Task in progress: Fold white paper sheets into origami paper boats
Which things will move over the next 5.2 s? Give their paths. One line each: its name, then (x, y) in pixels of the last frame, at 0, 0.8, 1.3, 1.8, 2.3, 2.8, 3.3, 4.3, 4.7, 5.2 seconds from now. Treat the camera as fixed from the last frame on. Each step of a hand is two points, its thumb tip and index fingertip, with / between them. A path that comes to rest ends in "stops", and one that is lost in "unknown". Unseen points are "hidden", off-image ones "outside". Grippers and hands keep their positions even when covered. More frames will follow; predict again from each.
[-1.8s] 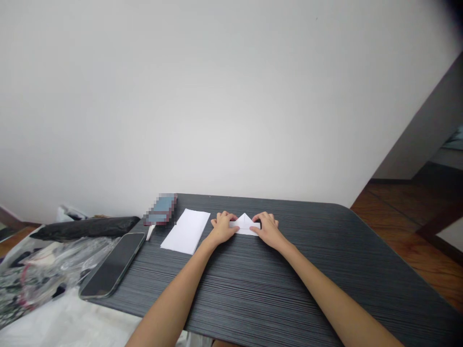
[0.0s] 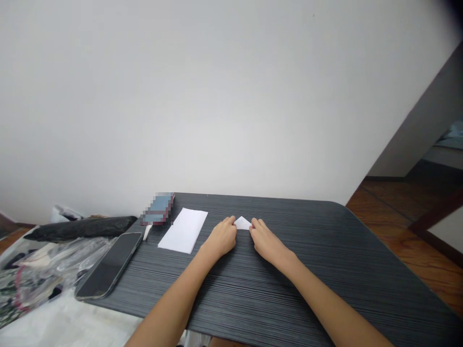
folded white paper boat: (242, 224) (243, 228) (241, 216) (239, 221) (242, 219) (244, 225) (247, 232) (245, 214) (243, 222) (244, 221)
left hand: (234, 231)/(237, 234) (232, 226)/(233, 219) (233, 213)/(236, 220) (236, 218)/(238, 220) (230, 219)/(233, 219) (234, 221)/(237, 220) (239, 222)/(239, 221) (232, 216)/(233, 218) (232, 223)/(232, 229) (237, 236)/(234, 225)
right hand: (256, 234)/(249, 238) (247, 226)/(248, 221) (250, 221)/(247, 222) (251, 225)/(242, 225) (256, 221)/(253, 213) (258, 222)/(255, 219) (258, 228)/(257, 227) (256, 218)/(256, 221) (257, 222)/(256, 227) (258, 233)/(255, 233)

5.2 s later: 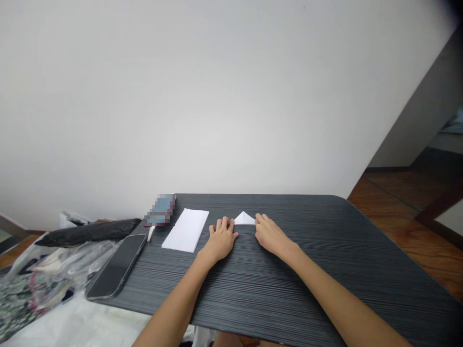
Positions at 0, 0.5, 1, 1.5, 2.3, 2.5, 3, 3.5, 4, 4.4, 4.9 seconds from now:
left hand: (237, 233)/(235, 222) (245, 225)/(242, 220) (244, 217)/(241, 217) (246, 219)/(246, 216) (236, 212)/(240, 209) (238, 212)/(239, 213) (243, 216)/(240, 209) (245, 219)/(241, 214) (243, 214)/(243, 217) (242, 215)/(243, 221) (238, 212)/(239, 217)
right hand: (258, 229)/(255, 229) (257, 225)/(255, 227) (250, 216)/(256, 213) (249, 219)/(245, 222) (251, 213)/(245, 208) (251, 216)/(244, 212) (248, 219)/(244, 206) (252, 213)/(246, 215) (249, 216)/(248, 218) (247, 217)/(248, 221) (242, 226)/(242, 227)

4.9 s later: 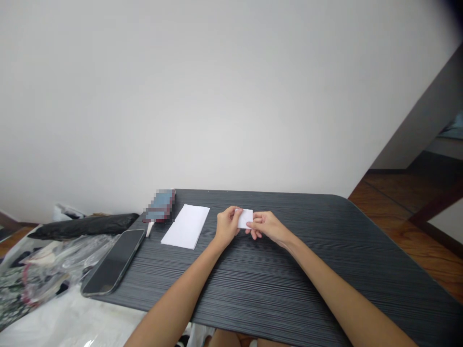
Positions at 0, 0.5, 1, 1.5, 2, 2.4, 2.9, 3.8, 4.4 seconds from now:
folded white paper boat: (245, 218) (247, 213) (252, 225) (252, 224) (251, 224) (251, 224) stops
left hand: (242, 209)/(243, 214) (248, 219)/(242, 201) (250, 231)/(251, 228) (247, 225)/(249, 225) (246, 225)/(248, 227) (243, 221)/(243, 223) (241, 222)/(242, 224) (239, 222)/(240, 226) (237, 222)/(235, 226)
right hand: (247, 224)/(246, 224) (250, 218)/(253, 211) (257, 227)/(255, 225) (257, 224)/(254, 225) (258, 222)/(255, 227) (256, 221)/(255, 224) (254, 225)/(252, 225) (252, 223)/(253, 223) (252, 224)/(255, 221)

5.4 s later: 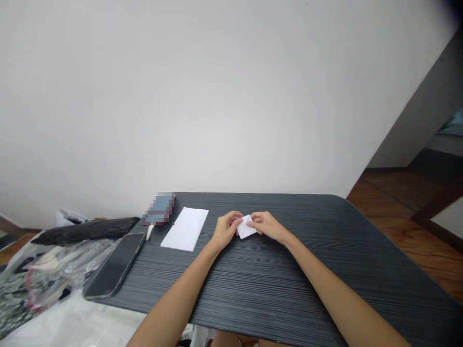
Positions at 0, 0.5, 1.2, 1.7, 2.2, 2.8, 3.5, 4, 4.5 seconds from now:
folded white paper boat: (246, 227) (244, 222) (246, 226) (245, 224) (245, 223) (245, 221) (243, 216) (246, 220) (245, 216)
left hand: (242, 219)/(244, 218) (243, 221)/(245, 221) (242, 230)/(241, 232) (237, 227)/(239, 227) (237, 228)/(245, 231) (245, 223)/(242, 227) (243, 220)/(243, 222) (243, 219)/(244, 218) (240, 215)/(244, 212)
right hand: (247, 224)/(248, 226) (249, 221)/(247, 224) (251, 226)/(252, 232) (250, 224)/(251, 227) (251, 223)/(251, 223) (251, 218)/(251, 219) (245, 218)/(246, 218) (248, 218)/(243, 218) (249, 215)/(245, 212)

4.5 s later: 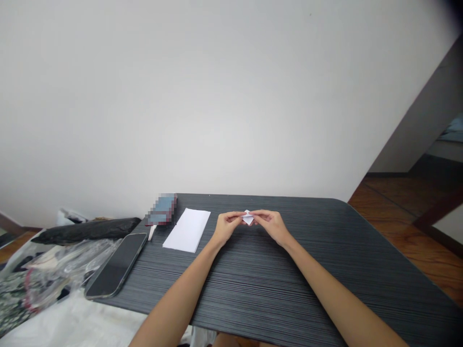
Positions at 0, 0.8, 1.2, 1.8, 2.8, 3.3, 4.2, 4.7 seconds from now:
folded white paper boat: (248, 218) (247, 221) (250, 224) (250, 222) (248, 225) (248, 224) (249, 224) (248, 228)
left hand: (243, 217)/(247, 214) (252, 226)/(250, 231) (255, 228)/(253, 234) (255, 228)/(252, 227) (246, 225)/(250, 220) (246, 227)/(249, 218) (244, 222)/(251, 218) (241, 224)/(250, 224)
right hand: (252, 217)/(248, 214) (250, 221)/(250, 219) (250, 217)/(249, 222) (250, 219)/(249, 223) (248, 227)/(245, 223) (250, 227)/(245, 221) (252, 224)/(249, 220) (256, 227)/(251, 229)

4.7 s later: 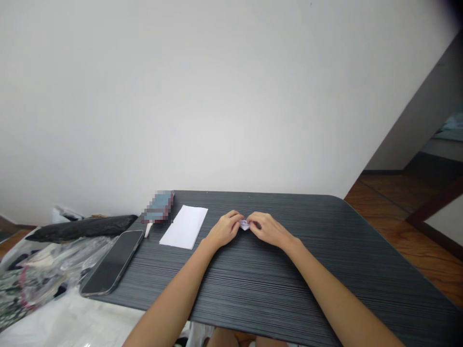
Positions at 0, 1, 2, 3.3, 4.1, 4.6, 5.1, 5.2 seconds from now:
folded white paper boat: (245, 225) (245, 219) (246, 217) (247, 222) (246, 219) (295, 203) (309, 208) (307, 208)
left hand: (238, 221)/(247, 221) (242, 225)/(245, 219) (241, 222)/(241, 222) (245, 222)/(250, 223) (238, 219)/(244, 216) (202, 207)/(210, 198) (203, 211)/(206, 207) (204, 211)/(207, 208)
right hand: (253, 223)/(247, 226) (250, 224)/(248, 222) (252, 222)/(254, 225) (249, 220)/(248, 225) (254, 219)/(244, 216) (304, 203)/(297, 199) (327, 201)/(319, 200) (325, 201)/(318, 200)

